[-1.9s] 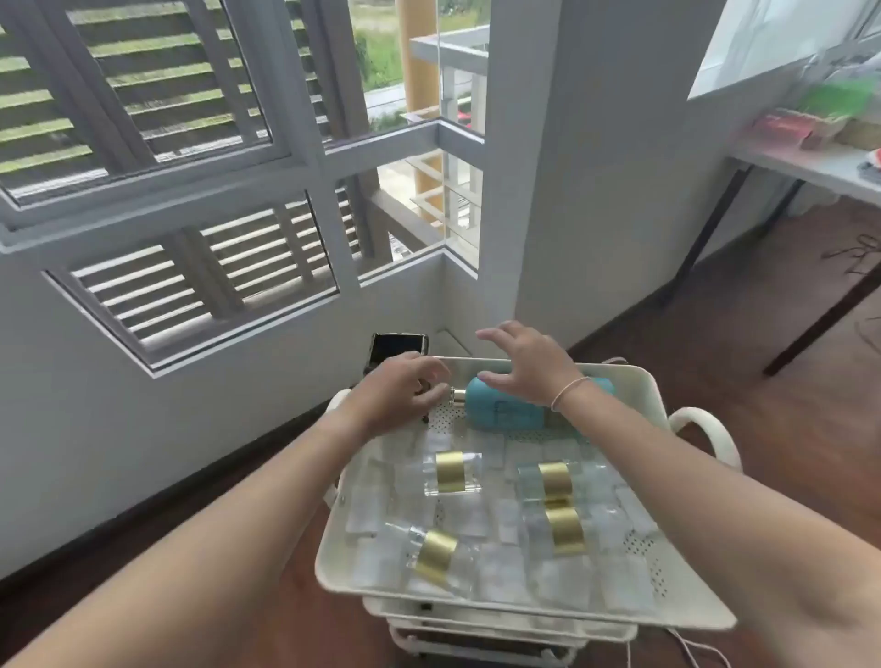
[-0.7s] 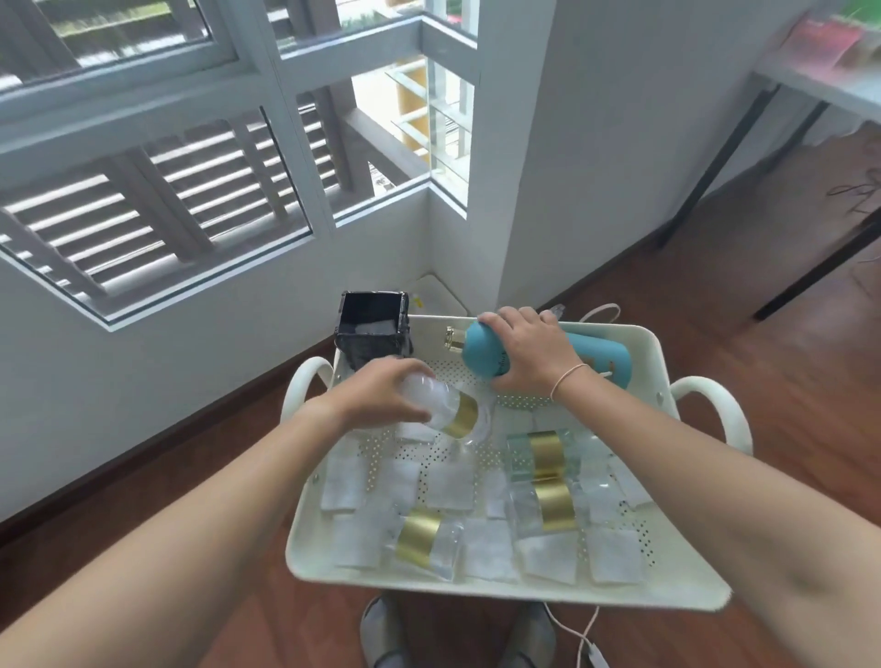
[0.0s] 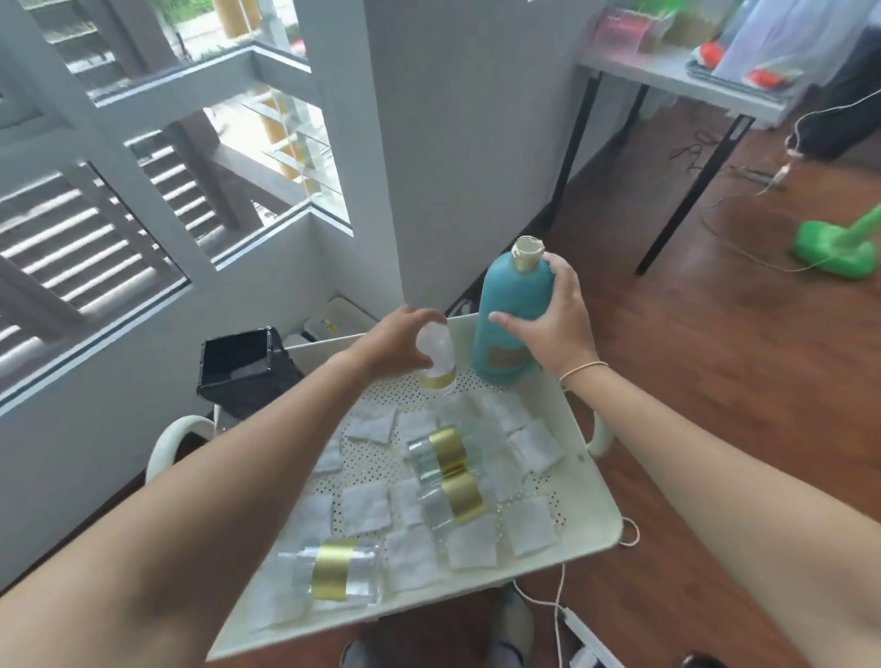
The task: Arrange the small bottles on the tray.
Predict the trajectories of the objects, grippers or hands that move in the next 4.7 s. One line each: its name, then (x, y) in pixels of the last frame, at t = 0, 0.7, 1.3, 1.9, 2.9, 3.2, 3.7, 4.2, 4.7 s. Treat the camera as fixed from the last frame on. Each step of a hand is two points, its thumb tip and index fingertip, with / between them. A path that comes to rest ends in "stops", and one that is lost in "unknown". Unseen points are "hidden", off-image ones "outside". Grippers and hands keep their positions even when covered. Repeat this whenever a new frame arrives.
small clear bottle with gold label: (436, 357) (452, 344) stops
small greenish bottle with gold label: (452, 448) (452, 448) (442, 443) (352, 361) (369, 356) (367, 363) (353, 372) stops
small clear bottle with gold label: (467, 494) (467, 494) (468, 495) (432, 384) (409, 359) stops
small clear bottle with gold label: (329, 570) (329, 570) (329, 570) (329, 570) (329, 570) (329, 570) (307, 562) (309, 495) (310, 384)
left hand: (432, 362)/(446, 320) (443, 368)/(448, 348) (452, 466)/(455, 414) (369, 383)/(346, 334) (390, 376)/(365, 332) (374, 389)/(346, 339) (279, 410)/(283, 380) (210, 443)/(219, 422) (209, 445)/(221, 426)
right hand: (491, 317)/(537, 258) (498, 405)/(510, 377) (476, 494)/(490, 457) (429, 383)/(419, 353) (417, 348)/(391, 329) (400, 389)/(386, 362) (297, 594)/(294, 537) (291, 518)/(289, 441) (295, 399)/(319, 349)

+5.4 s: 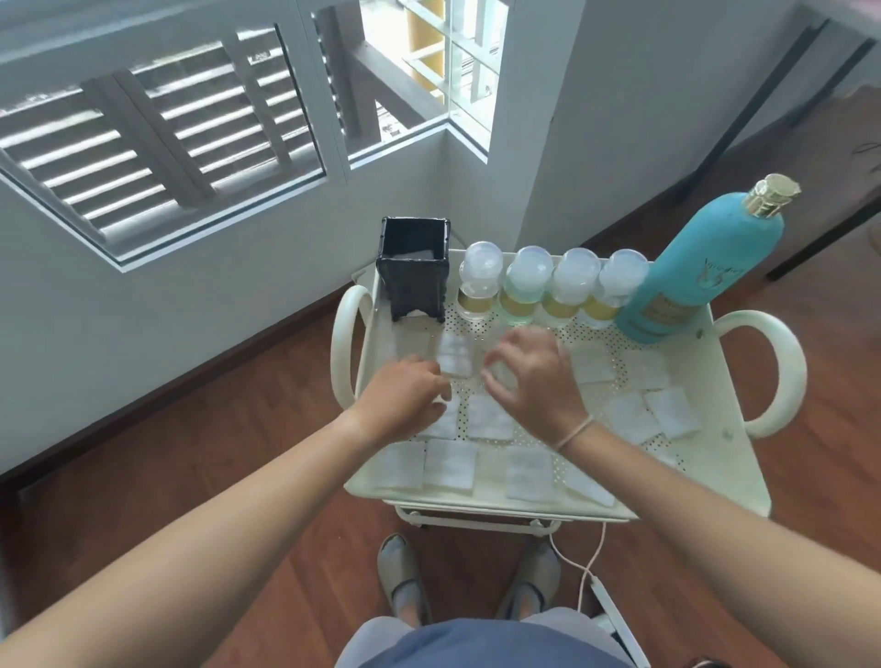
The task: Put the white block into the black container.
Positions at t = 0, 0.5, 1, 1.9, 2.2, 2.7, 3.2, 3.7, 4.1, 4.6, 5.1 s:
bunch of white cotton pads: (443, 417) (443, 414) (449, 432) (454, 461) (458, 444) (419, 241) (418, 262) hidden hidden hidden hidden
bunch of white cotton pads: (513, 413) (485, 413) (548, 408) (547, 404) (535, 395) (491, 278) (438, 216) (401, 249) (414, 251) stops
left hand: (446, 399)/(450, 394) (441, 404)/(444, 412) (455, 436)/(452, 437) (456, 452)/(454, 455) (465, 439)/(458, 441) (430, 227)/(413, 230) (422, 243)/(425, 241) (391, 259)/(392, 219) (406, 268)/(407, 250) (454, 347)/(455, 347) (442, 336)/(437, 356)
right hand: (485, 369)/(492, 362) (488, 416)/(495, 416) (551, 411)/(558, 413) (549, 409)/(558, 407) (543, 400)/(548, 400) (502, 281)/(512, 283) (444, 211)/(451, 212) (402, 246)/(407, 246) (439, 231)/(441, 237) (504, 335)/(507, 330) (518, 341)/(520, 340)

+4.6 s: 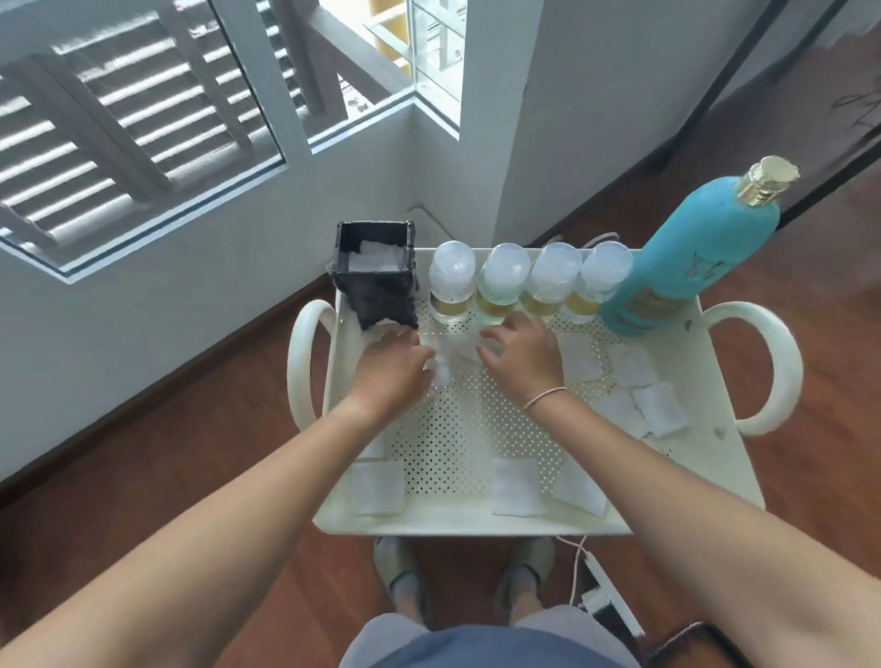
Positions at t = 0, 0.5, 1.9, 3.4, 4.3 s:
bunch of white cotton pads: (439, 366) (431, 357) (372, 238) hidden hidden
bunch of white cotton pads: (485, 350) (490, 348) (470, 279) (374, 248) (374, 248)
bunch of white cotton pads: (372, 446) (372, 446) (372, 446) (372, 446) (446, 419)
left hand: (429, 357)/(430, 355) (415, 346)/(411, 368) (371, 213)/(358, 209) (325, 316)/(330, 290) (455, 441)/(457, 421)
right hand: (482, 339)/(485, 333) (497, 347)/(499, 345) (479, 279)/(482, 277) (363, 480)/(362, 452) (512, 473)/(520, 455)

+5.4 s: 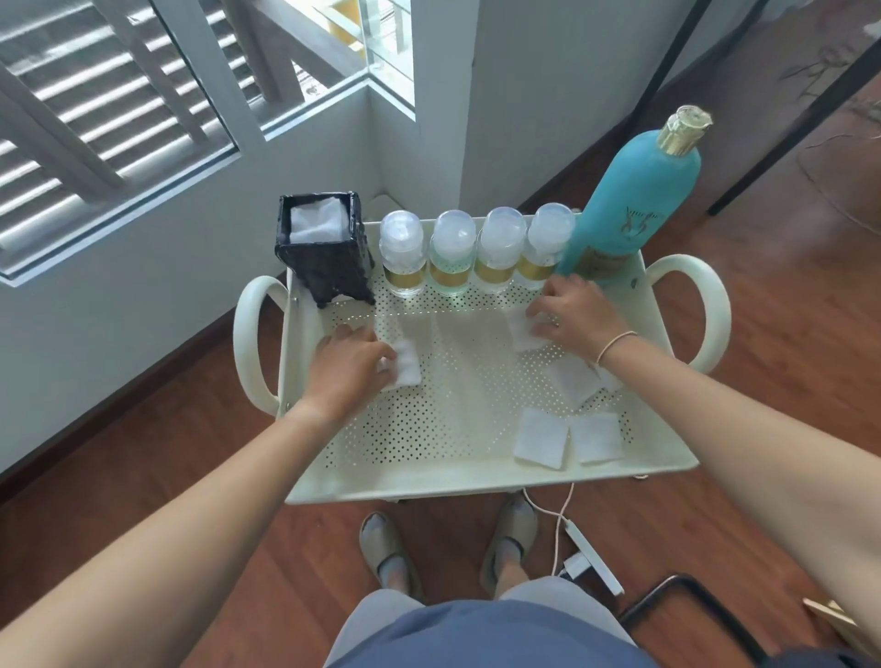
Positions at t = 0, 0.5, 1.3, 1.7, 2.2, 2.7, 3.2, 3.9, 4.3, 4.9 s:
bunch of white cotton pads: (401, 364) (398, 305) (316, 226) hidden hidden hidden hidden hidden hidden hidden
bunch of white cotton pads: (529, 328) (499, 313) (316, 206) (304, 229) (321, 221) (321, 221) (321, 221) (321, 221) (321, 221) hidden
bunch of white cotton pads: (541, 438) (541, 438) (541, 438) (541, 438) (541, 438) (548, 440) (578, 380) (506, 373) (477, 318) (326, 223)
bunch of white cotton pads: (596, 437) (596, 437) (596, 437) (596, 437) (596, 437) (589, 441) (611, 377) (566, 379) (512, 336) (330, 180)
left hand: (397, 366)/(394, 357) (388, 300)/(379, 299) (310, 222)/(306, 210) (270, 225)/(281, 222) (525, 391)/(530, 383) (555, 426)/(547, 423) (575, 375)/(566, 373) (498, 374)/(496, 363) (461, 316)/(454, 311) (312, 215)/(311, 209)
right hand: (533, 327)/(534, 314) (503, 310)/(508, 306) (317, 192)/(326, 192) (306, 213)/(308, 218) (583, 323)/(582, 322) (595, 424)/(593, 421) (644, 408)/(645, 403) (575, 381)/(580, 379) (517, 339)/(527, 338) (328, 164)/(344, 170)

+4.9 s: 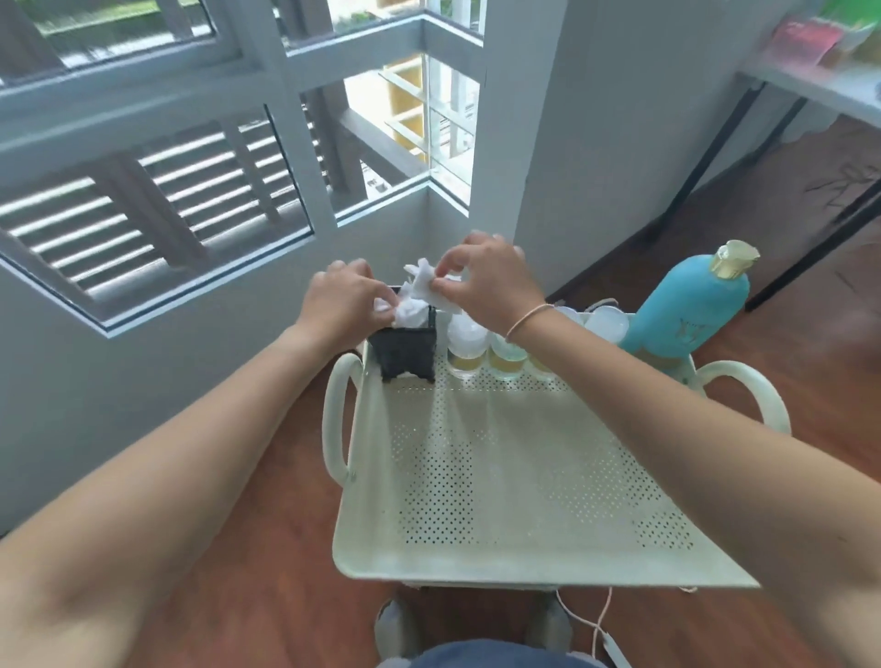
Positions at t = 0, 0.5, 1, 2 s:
bunch of white cotton pads: (423, 281) (392, 308) (394, 311) (406, 308)
left hand: (398, 306)/(395, 300) (369, 305)/(373, 282) (390, 330)/(387, 278) (392, 330)/(388, 278)
right hand: (425, 270)/(434, 273) (386, 293)/(390, 293) (400, 302)/(402, 312) (530, 367)/(532, 361)

